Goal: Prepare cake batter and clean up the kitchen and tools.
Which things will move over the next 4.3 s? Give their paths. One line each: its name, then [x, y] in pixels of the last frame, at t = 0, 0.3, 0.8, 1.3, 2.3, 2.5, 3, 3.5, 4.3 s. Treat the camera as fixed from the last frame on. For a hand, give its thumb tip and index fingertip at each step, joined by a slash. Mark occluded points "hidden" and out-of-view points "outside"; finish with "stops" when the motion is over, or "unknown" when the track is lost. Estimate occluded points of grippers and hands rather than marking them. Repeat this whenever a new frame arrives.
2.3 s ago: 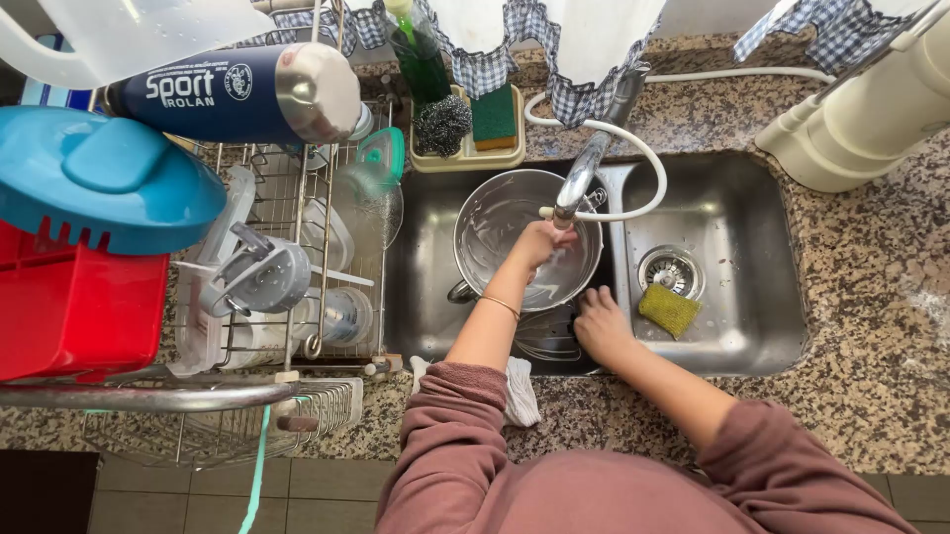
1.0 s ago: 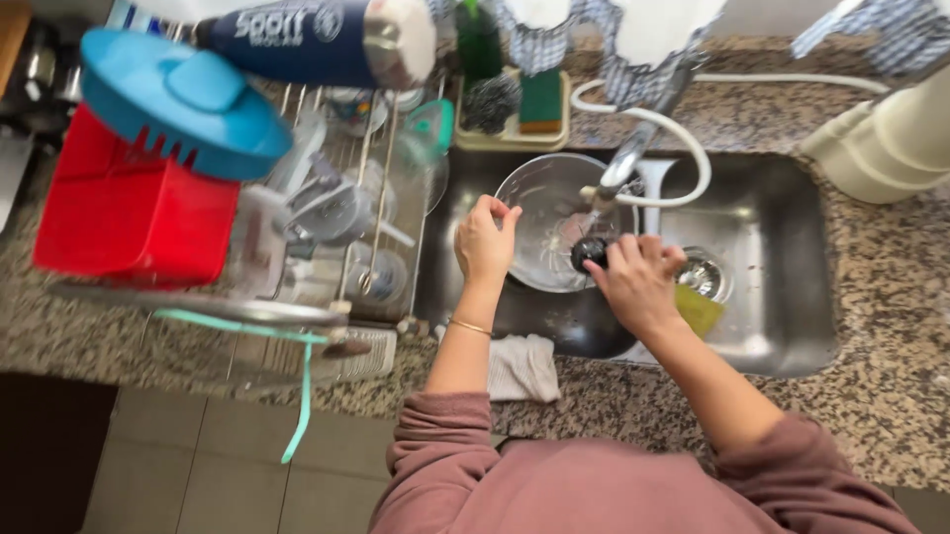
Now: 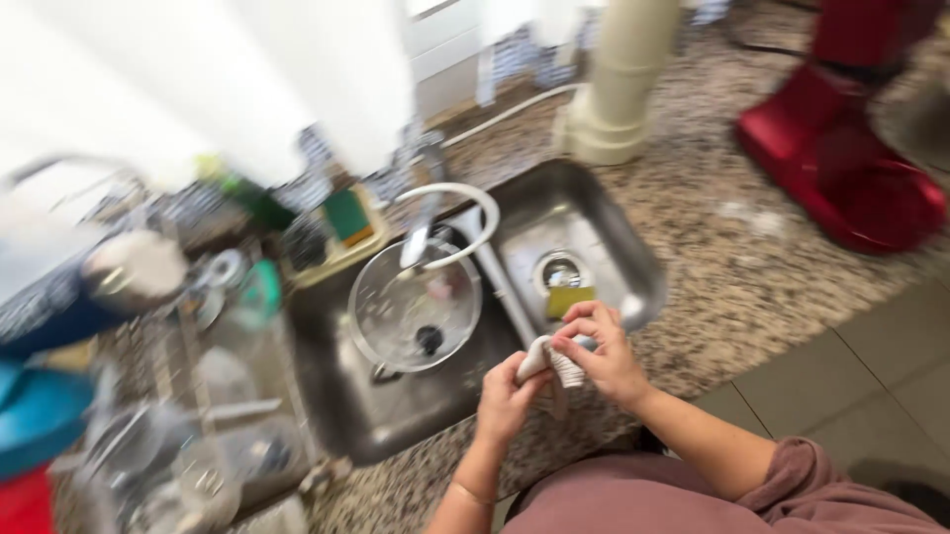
white dish cloth: [552, 360] [710, 342] [754, 316] stops
left hand: [551, 375]/[543, 371] [727, 316]/[709, 298] [837, 283]/[809, 288] outside outside outside outside outside outside
right hand: [555, 347]/[558, 343] [781, 316]/[791, 311] outside outside outside outside outside outside outside

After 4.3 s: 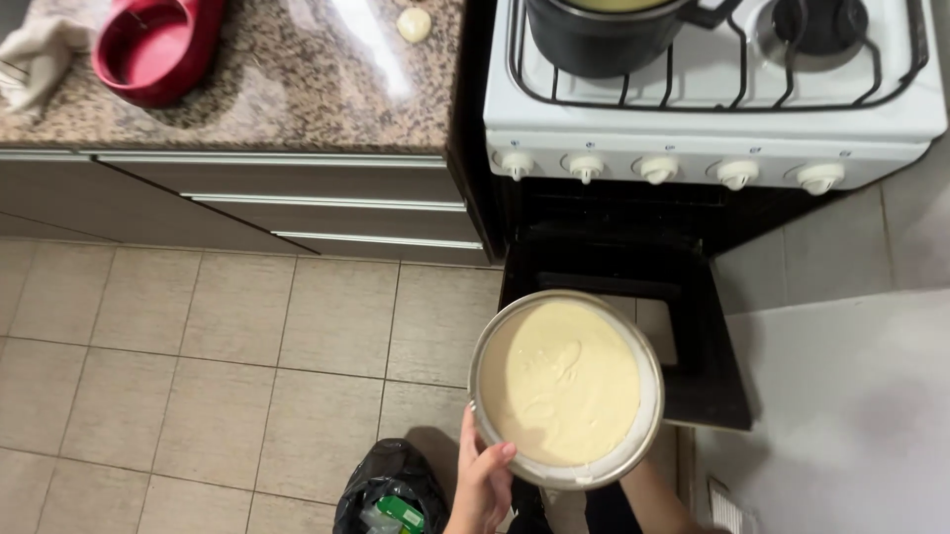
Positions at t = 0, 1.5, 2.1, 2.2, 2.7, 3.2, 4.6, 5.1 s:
oven door: [631, 329] [614, 356] [614, 356] [614, 356] [612, 349] [640, 314] [589, 169] hidden
left hand: [508, 449]/[485, 391] [583, 314]/[599, 313] [571, 458]/[571, 443] [568, 457]/[561, 435] [573, 455]/[557, 429] [590, 379]/[585, 373] [459, 210]/[468, 204] [297, 180]/[320, 177]
right hand: [629, 416]/[619, 409] [671, 215]/[667, 208] [636, 173]/[628, 167] [634, 175]/[626, 169] [612, 243]/[607, 246] [656, 211]/[664, 221] [442, 181]/[465, 183] [311, 130]/[345, 140]

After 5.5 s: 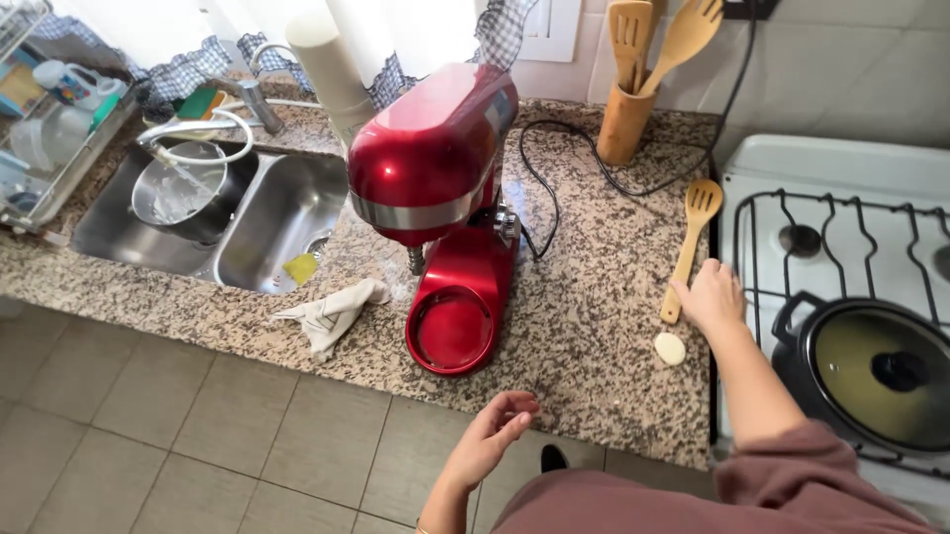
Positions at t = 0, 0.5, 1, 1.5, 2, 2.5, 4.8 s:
red stand mixer: [445, 200] [445, 200] [467, 193] [395, 175] [434, 200] [407, 189] [449, 184]
black power cord: [623, 191] [623, 191] [623, 191] [623, 191] [623, 191] [623, 191] [496, 122]
left hand: [526, 417]/[532, 399] [502, 394]/[507, 378] [353, 245]/[301, 183] [383, 225]/[348, 104] [391, 302]/[366, 236] [411, 299]/[378, 242] unknown
right hand: [670, 282]/[702, 272] [662, 254]/[677, 242] [513, 223]/[512, 227] [430, 227]/[430, 162] [502, 222]/[496, 199] [729, 23]/[737, 33] [436, 166]/[418, 155]

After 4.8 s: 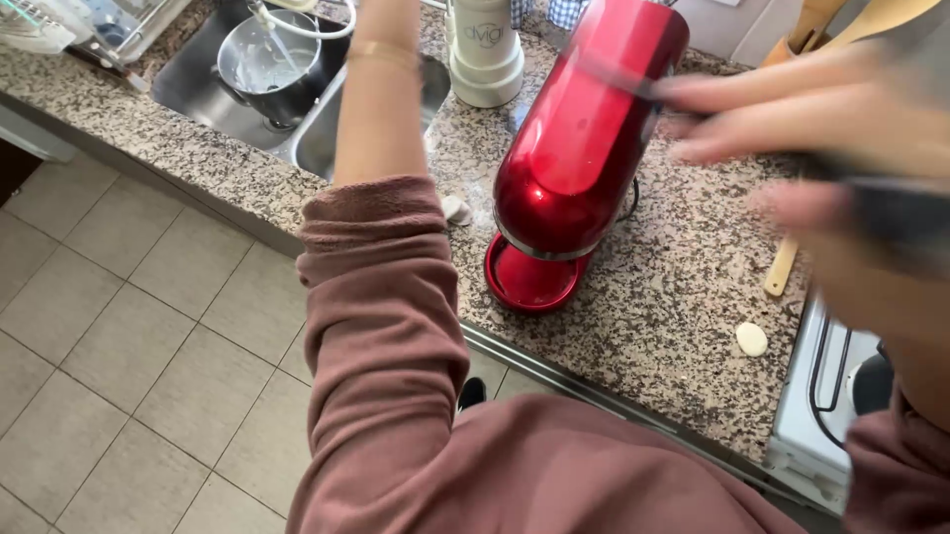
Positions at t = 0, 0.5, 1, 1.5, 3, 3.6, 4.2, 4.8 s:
white dish cloth: [453, 209] [453, 209] [453, 209] [453, 209] [453, 209] [453, 209] [453, 209] [362, 191]
red stand mixer: [579, 148] [579, 148] [579, 148] [579, 148] [685, 117] [680, 40] [659, 63] [659, 63]
black power cord: [631, 85] [587, 38] [583, 60] [644, 77] [722, 90] outside outside outside
right hand: [705, 184]/[665, 156] [835, 297]/[816, 294] [686, 104]/[651, 118] [625, 225]/[615, 231] [698, 151]/[773, 69] outside [763, 15]/[756, 25] [419, 225]/[412, 206]

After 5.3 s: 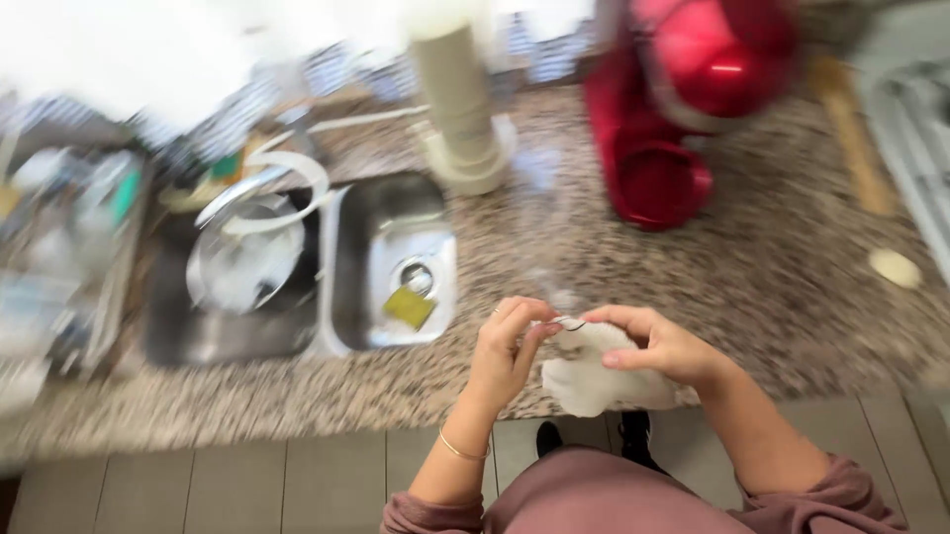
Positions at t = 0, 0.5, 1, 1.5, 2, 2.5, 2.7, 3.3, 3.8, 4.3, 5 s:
white dish cloth: [597, 368] [839, 341] [873, 339] [838, 340] [897, 320] [906, 315] [882, 305] [881, 293] [945, 269] outside [609, 255]
left hand: [552, 330]/[551, 319] [828, 302]/[846, 292] [723, 260]/[716, 251] [768, 385]/[827, 368] [836, 392]/[875, 359] [818, 365]/[855, 354] [813, 330]/[844, 321] [836, 287]/[820, 278] [888, 281]/[885, 268] [723, 265]/[723, 258] [516, 359]/[511, 349]
right hand: [606, 363]/[581, 324] [860, 350]/[867, 351] outside [859, 346]/[932, 349] [939, 252]/outside [922, 253]/[909, 234] [903, 257]/[880, 249] [896, 288]/[864, 271] [927, 289]/[939, 249] [911, 260]/outside [597, 276]/[612, 237]

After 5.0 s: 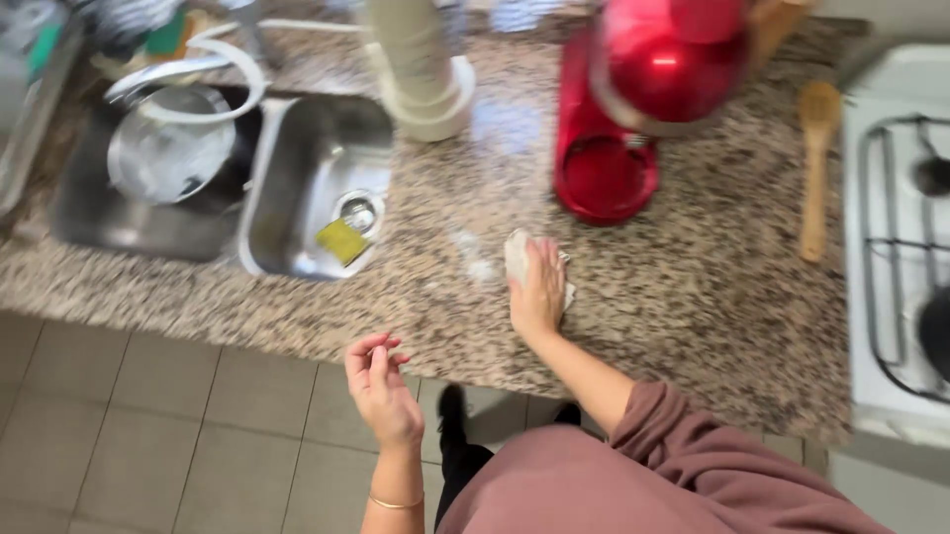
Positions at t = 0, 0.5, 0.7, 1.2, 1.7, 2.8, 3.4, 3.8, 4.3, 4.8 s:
white dish cloth: [522, 260] [475, 249] [514, 264] [358, 228] [348, 181] [362, 172] [372, 168] [369, 165] [401, 163] [373, 170]
chrome faucet spout: [166, 74] [166, 74] [166, 74] [166, 74] [254, 80] [322, 78] stops
left hand: [381, 349]/[379, 338] [229, 364]/[227, 354] [198, 353]/[196, 343] [181, 173]/[171, 154] [260, 124]/[285, 119] [352, 145]/[367, 124] [354, 150]/[369, 134] [352, 119]/[363, 132] [393, 162]/[398, 172] [382, 150]/[393, 141]
right hand: [512, 276]/[534, 240] [483, 267]/[471, 229] [492, 284]/[510, 255] [356, 214]/[363, 202] [339, 179]/[351, 161] [379, 149]/[378, 139] [388, 156]/[386, 161] [380, 160]/[387, 158] [402, 153]/[412, 134] [383, 149]/[393, 147]

